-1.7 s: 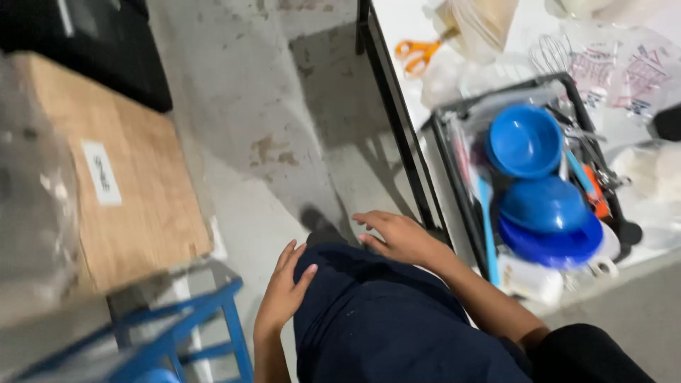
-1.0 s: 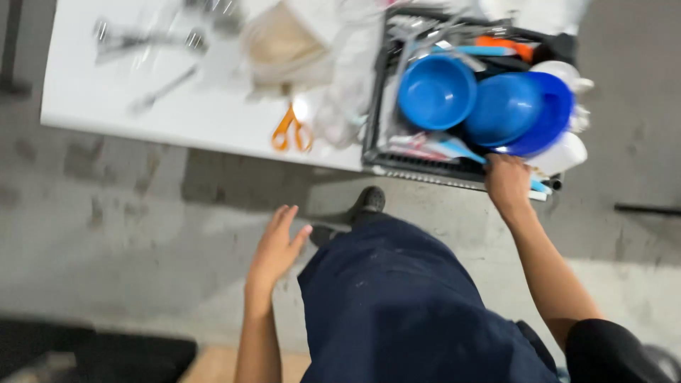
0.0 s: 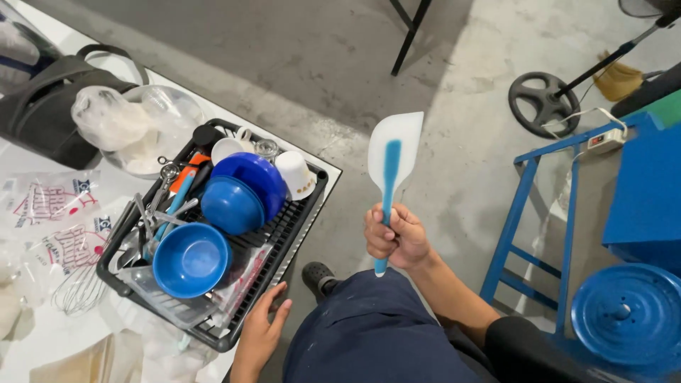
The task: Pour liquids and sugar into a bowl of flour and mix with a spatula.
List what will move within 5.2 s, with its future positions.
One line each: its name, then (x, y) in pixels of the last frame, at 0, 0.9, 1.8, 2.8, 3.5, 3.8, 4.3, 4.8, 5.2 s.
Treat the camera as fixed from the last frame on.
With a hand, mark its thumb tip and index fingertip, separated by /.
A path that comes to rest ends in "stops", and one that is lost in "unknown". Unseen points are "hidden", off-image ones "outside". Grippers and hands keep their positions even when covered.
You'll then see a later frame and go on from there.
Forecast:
blue and white silicone spatula: (388, 191) (377, 278) (467, 42) outside outside outside outside outside outside
left hand: (288, 303)/(283, 284) (272, 232)/(284, 230) (468, 45)/(461, 28) outside outside outside outside outside outside
right hand: (397, 213)/(379, 220) (392, 284)/(377, 291) (462, 76)/(459, 72) outside outside outside outside outside outside

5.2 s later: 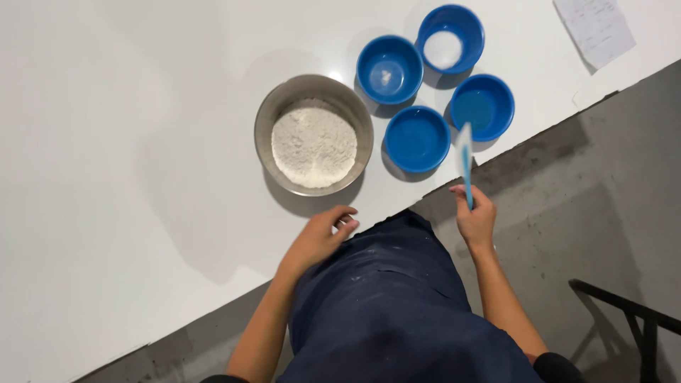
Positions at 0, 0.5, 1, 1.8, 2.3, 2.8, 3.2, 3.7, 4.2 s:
blue and white silicone spatula: (468, 179) (449, 127) (437, 121) (446, 113) (504, 91) (470, 51) (357, 53) (311, 48) (309, 53)
small blue plastic bowl: (417, 139) (417, 139) (420, 140) (421, 142) (449, 133) (410, 118) (326, 115) (289, 101) (287, 97)
left hand: (356, 223)/(355, 212) (401, 156)/(380, 139) (390, 151)/(386, 134) (394, 152)/(388, 137) (421, 147)/(411, 127) (379, 147)/(366, 124) (297, 150)/(286, 130) (262, 134)/(252, 118) (260, 131)/(250, 115)
right hand: (458, 188)/(454, 189) (461, 134)/(460, 127) (454, 134)/(453, 121) (456, 136)/(451, 130) (493, 125)/(487, 118) (458, 102)/(449, 95) (363, 91)/(361, 88) (328, 81)/(325, 77) (322, 79)/(323, 75)

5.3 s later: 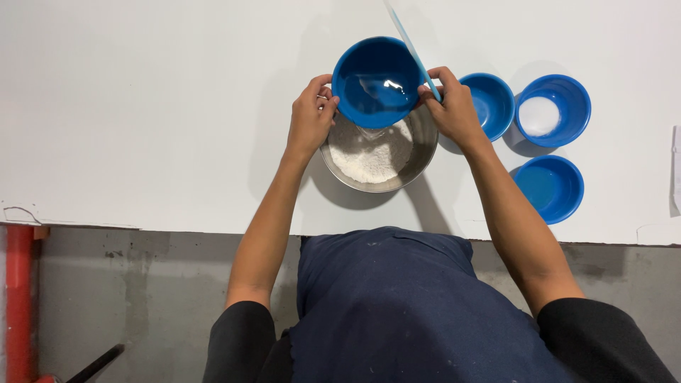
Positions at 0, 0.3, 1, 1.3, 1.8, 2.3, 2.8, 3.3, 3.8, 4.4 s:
blue and white silicone spatula: (416, 56) (421, 54) (451, 114) (452, 119) (473, 96) (471, 153) (573, 200) (638, 185) (610, 181) (615, 185)
small blue plastic bowl: (379, 83) (380, 80) (379, 94) (385, 110) (389, 119) (273, 101) (289, 147) stops
small darker blue plastic bowl: (549, 189) (549, 189) (549, 189) (549, 189) (549, 189) (549, 189) (549, 189) (549, 189) (542, 190) (531, 187)
left hand: (336, 97)/(337, 79) (338, 96)/(337, 75) (335, 111)/(331, 108) (341, 126)/(338, 126) (341, 139)/(341, 134) (267, 139)/(257, 139) (286, 177)/(277, 178) (510, 212)/(511, 197) (519, 179)/(518, 167) (503, 176)/(504, 160)
right hand: (419, 88)/(422, 80) (423, 85)/(427, 76) (445, 110)/(447, 93) (447, 125)/(446, 110) (439, 133)/(446, 110) (445, 179)/(446, 163) (544, 209)/(542, 206) (609, 199)/(608, 199) (578, 202)/(581, 196) (574, 197)/(573, 192)

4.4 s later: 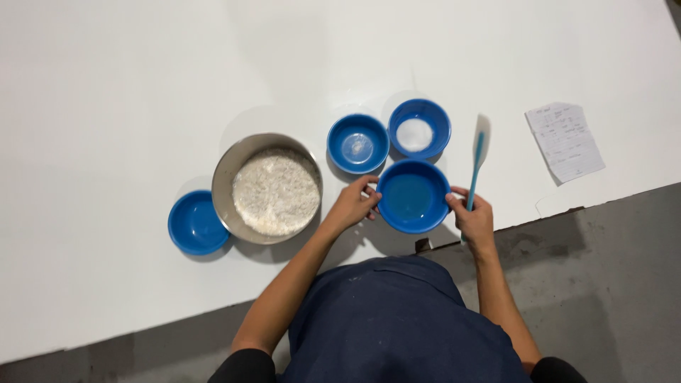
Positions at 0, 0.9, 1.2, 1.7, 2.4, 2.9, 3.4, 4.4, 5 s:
blue and white silicone spatula: (475, 176) (327, 119) (354, 165) (313, 187) (276, 196) (278, 188) (279, 180) (300, 189) (298, 200)
small darker blue plastic bowl: (413, 197) (237, 157) (238, 158) (227, 152) (219, 151) (211, 151) (218, 157) (234, 160) (237, 162)
left hand: (379, 195)/(380, 180) (209, 185)/(200, 170) (208, 188)/(202, 174) (199, 182)/(189, 172) (200, 182)/(187, 172) (196, 182)/(181, 173) (194, 185)/(185, 173) (206, 196)/(207, 182) (213, 199)/(217, 183)
right hand: (448, 195)/(449, 191) (310, 152)/(309, 142) (361, 192)/(355, 185) (342, 217)/(328, 192) (300, 215)/(274, 194) (301, 202)/(274, 183) (303, 199)/(281, 180) (318, 212)/(296, 187) (315, 216)/(293, 196)

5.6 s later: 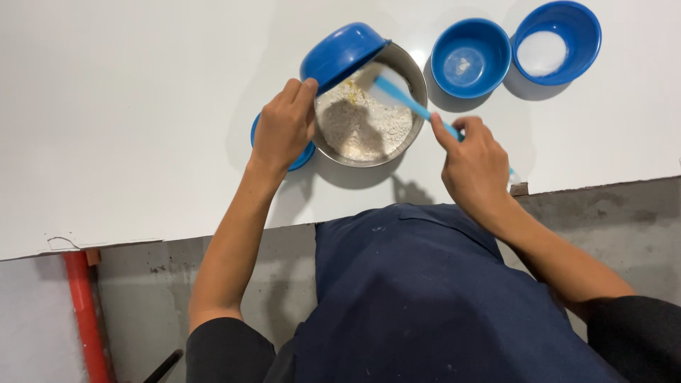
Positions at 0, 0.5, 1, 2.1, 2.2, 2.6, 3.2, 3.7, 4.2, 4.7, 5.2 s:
blue and white silicone spatula: (434, 118) (432, 117) (417, 112) (396, 91) (385, 103) (422, 109) (413, 141) (451, 116) (451, 125) (442, 148) (493, 134)
small darker blue plastic bowl: (344, 56) (351, 58) (358, 64) (340, 70) (339, 65) (356, 64) (342, 46) (296, 38) (281, 42) (292, 61) (292, 61)
left hand: (309, 101)/(315, 84) (315, 105)/(322, 84) (321, 109)/(329, 90) (305, 94)/(300, 85) (309, 93)/(302, 82) (319, 107)/(322, 97) (306, 92)/(302, 86) (274, 75)/(266, 73) (266, 70)/(259, 71) (264, 86)/(250, 85) (426, 34)/(421, 28)
right hand: (454, 146)/(432, 120) (452, 144)/(427, 116) (439, 139)/(413, 110) (423, 121)/(397, 92) (411, 124)/(386, 100) (445, 138)/(419, 110) (436, 159)/(413, 133) (474, 152)/(460, 126) (474, 159)/(465, 138) (465, 166)/(439, 144) (507, 168)/(501, 139)

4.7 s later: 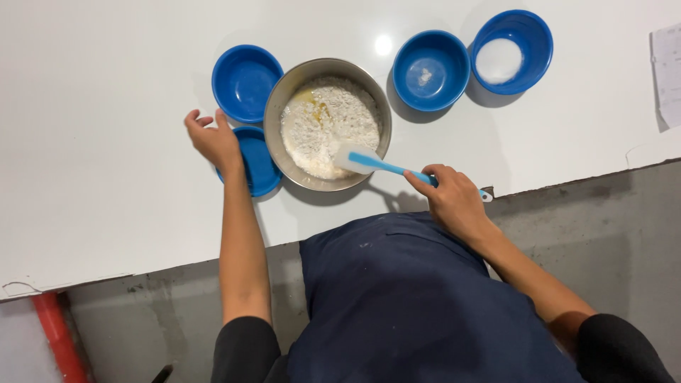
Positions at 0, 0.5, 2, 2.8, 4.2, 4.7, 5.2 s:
blue and white silicone spatula: (409, 173) (456, 160) (431, 125) (415, 85) (421, 106) (450, 117) (468, 132)
small blue plastic bowl: (431, 70) (431, 70) (324, 129) (342, 118) (205, 112) (174, 116) (187, 118)
left hand: (222, 113)/(207, 113) (384, 60)/(378, 54) (280, 150)/(282, 148) (260, 166)/(222, 142) (188, 136)/(155, 122) (168, 139)/(159, 128) (185, 155)/(175, 160)
right hand: (432, 189)/(405, 171) (471, 191)/(463, 165) (444, 165)/(439, 142) (384, 119)/(395, 124) (392, 145)/(404, 154) (423, 153)/(432, 157) (446, 167)/(453, 169)

